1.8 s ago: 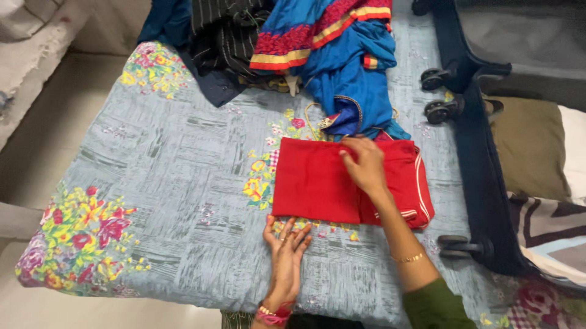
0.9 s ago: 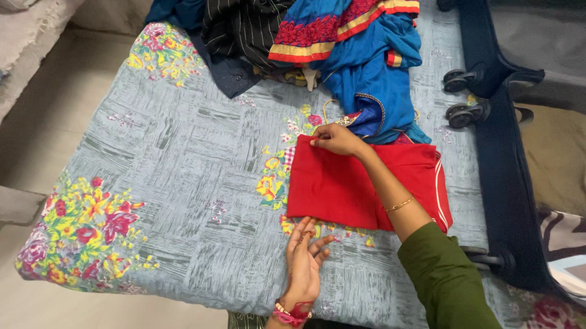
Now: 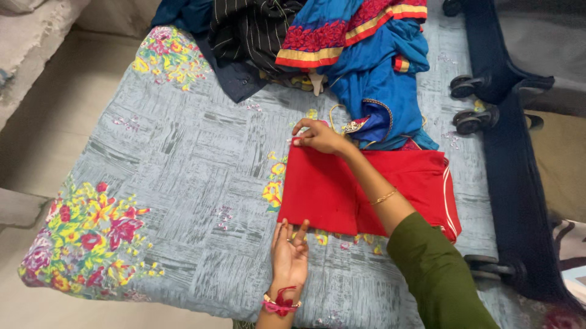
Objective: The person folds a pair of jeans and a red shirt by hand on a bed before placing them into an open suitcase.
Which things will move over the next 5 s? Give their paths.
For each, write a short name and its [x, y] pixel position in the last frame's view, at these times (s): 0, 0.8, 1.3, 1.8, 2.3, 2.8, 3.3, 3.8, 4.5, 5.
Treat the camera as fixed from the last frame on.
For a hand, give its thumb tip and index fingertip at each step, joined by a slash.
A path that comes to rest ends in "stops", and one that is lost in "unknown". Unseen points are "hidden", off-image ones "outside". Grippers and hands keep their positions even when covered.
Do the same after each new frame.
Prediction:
red polo shirt: [366, 192] [367, 193] [378, 189] [378, 192] [422, 200] [415, 201] [419, 201] [414, 202] [370, 210] [345, 220]
left hand: [283, 226]/[286, 219] [247, 215]/[256, 211] [301, 145]/[284, 141] [295, 145]/[284, 143] [384, 121]/[387, 117] [449, 151]/[445, 153] [454, 170]/[444, 152] [442, 175]/[439, 156] [322, 169]/[326, 153] [304, 179]/[292, 168]
right hand: [297, 143]/[296, 136] [292, 218]/[297, 198] [278, 233]/[287, 204] [294, 222]/[288, 203] [394, 224]/[395, 208] [461, 235]/[469, 226] [456, 227]/[488, 230] [439, 228]/[459, 227] [360, 259]/[359, 240] [381, 226]/[387, 217]

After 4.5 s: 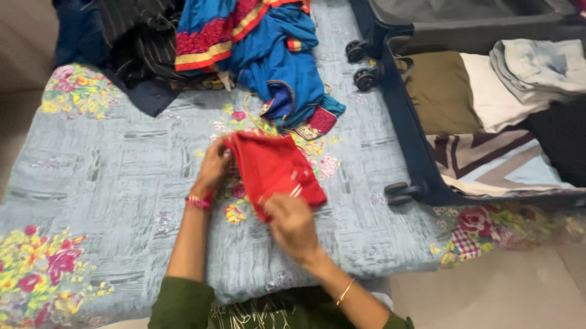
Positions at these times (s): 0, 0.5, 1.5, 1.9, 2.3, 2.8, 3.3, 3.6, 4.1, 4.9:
red polo shirt: [273, 172] [266, 189] [276, 187] [274, 181] stops
left hand: [239, 151]/[240, 135] [228, 165]/[220, 159] [286, 149]/[294, 131] [264, 206]/[274, 185] [265, 204]/[267, 194] [265, 215]/[267, 204] [268, 205]/[272, 189] [273, 201]/[276, 180] [274, 198]/[276, 179] [276, 202]/[277, 181]
right hand: [275, 216]/[265, 199] [297, 185]/[301, 176] [272, 232]/[284, 204] [295, 193]/[279, 181] [277, 186]/[270, 177] [284, 204]/[280, 196] [284, 203]/[280, 196] [283, 207]/[279, 198] [283, 206]/[279, 193] [282, 202]/[281, 192]

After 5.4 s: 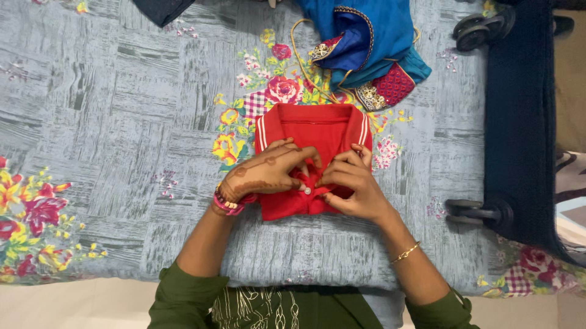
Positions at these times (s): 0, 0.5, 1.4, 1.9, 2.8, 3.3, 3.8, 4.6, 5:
left hand: [302, 190]/[315, 168] [309, 185]/[313, 161] [317, 198]/[319, 156] [320, 191]/[321, 157] [293, 171]/[301, 156] [316, 150]/[316, 139] [308, 155]/[303, 143] [315, 149]/[311, 145] [313, 147]/[311, 145]
right hand: [322, 199]/[321, 186] [319, 199]/[319, 184] [320, 195]/[323, 178] [323, 190]/[324, 173] [347, 168]/[337, 157] [334, 158]/[332, 147] [328, 160]/[322, 150] [326, 164]/[325, 155] [319, 157]/[324, 146]

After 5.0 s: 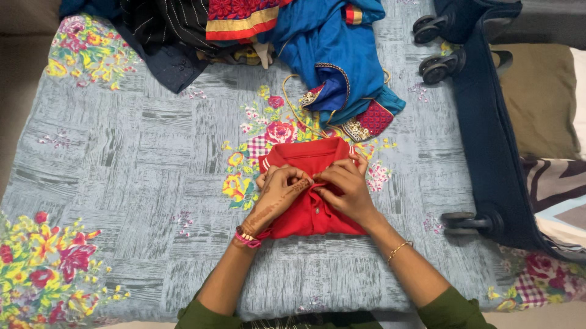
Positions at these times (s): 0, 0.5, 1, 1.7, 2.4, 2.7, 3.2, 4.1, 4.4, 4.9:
left hand: [309, 183]/[307, 182] [314, 194]/[307, 182] [312, 190]/[307, 183] [302, 183]/[303, 171] [292, 173]/[292, 164] [292, 172]/[287, 155] [275, 202]/[266, 209] [279, 219]/[258, 187] [283, 219]/[264, 191] [311, 222]/[302, 216]
right hand: [315, 191]/[317, 180] [316, 190]/[316, 180] [318, 187]/[317, 178] [317, 184]/[323, 161] [314, 210]/[304, 190] [305, 236]/[296, 198] [355, 203]/[366, 197] [351, 227]/[365, 200] [348, 233]/[363, 198] [323, 228]/[329, 223]

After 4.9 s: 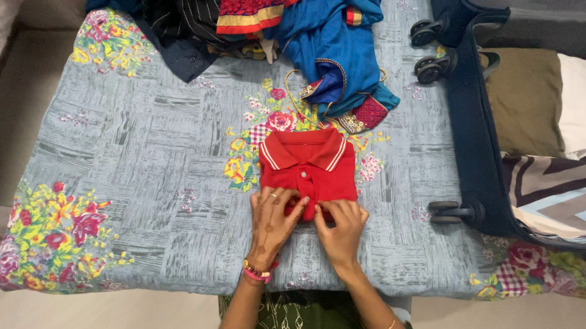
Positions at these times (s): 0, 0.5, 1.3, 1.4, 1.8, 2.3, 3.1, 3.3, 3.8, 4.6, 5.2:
left hand: [304, 202]/[296, 196] [305, 190]/[296, 171] [324, 152]/[317, 142] [313, 142]/[308, 133] [251, 137]/[251, 147] [266, 148]/[264, 148] [266, 142]/[266, 149] [262, 140]/[262, 148] [265, 142]/[260, 154] [265, 153]/[259, 167] [262, 156]/[254, 163]
right hand: [315, 209]/[321, 204] [293, 231]/[306, 195] [287, 257]/[294, 214] [295, 251]/[300, 209] [303, 185]/[303, 178] [283, 136]/[289, 136] [287, 133]/[292, 131] [287, 132]/[292, 130] [280, 135]/[287, 133] [284, 133]/[289, 126] [285, 133]/[289, 129]

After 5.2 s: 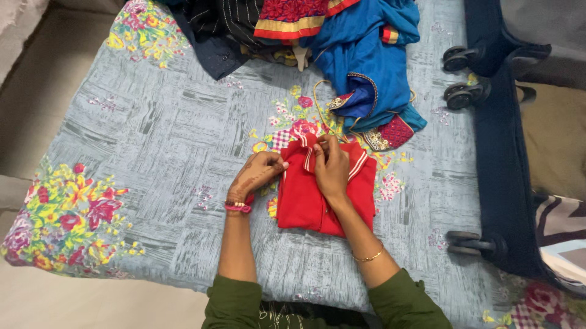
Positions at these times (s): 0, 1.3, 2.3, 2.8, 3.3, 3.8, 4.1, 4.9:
left hand: [288, 164]/[279, 170] [290, 186]/[287, 190] [288, 203]/[288, 201] [284, 202]/[285, 193] [282, 214]/[282, 190] [279, 207]/[273, 192] [285, 225]/[280, 196] [280, 174]/[280, 182]
right hand: [315, 144]/[320, 141] [315, 147]/[319, 144] [379, 212]/[380, 210] [375, 210]/[381, 207] [371, 224]/[377, 211] [377, 221]/[386, 213] [372, 231]/[387, 211] [380, 200]/[381, 200]

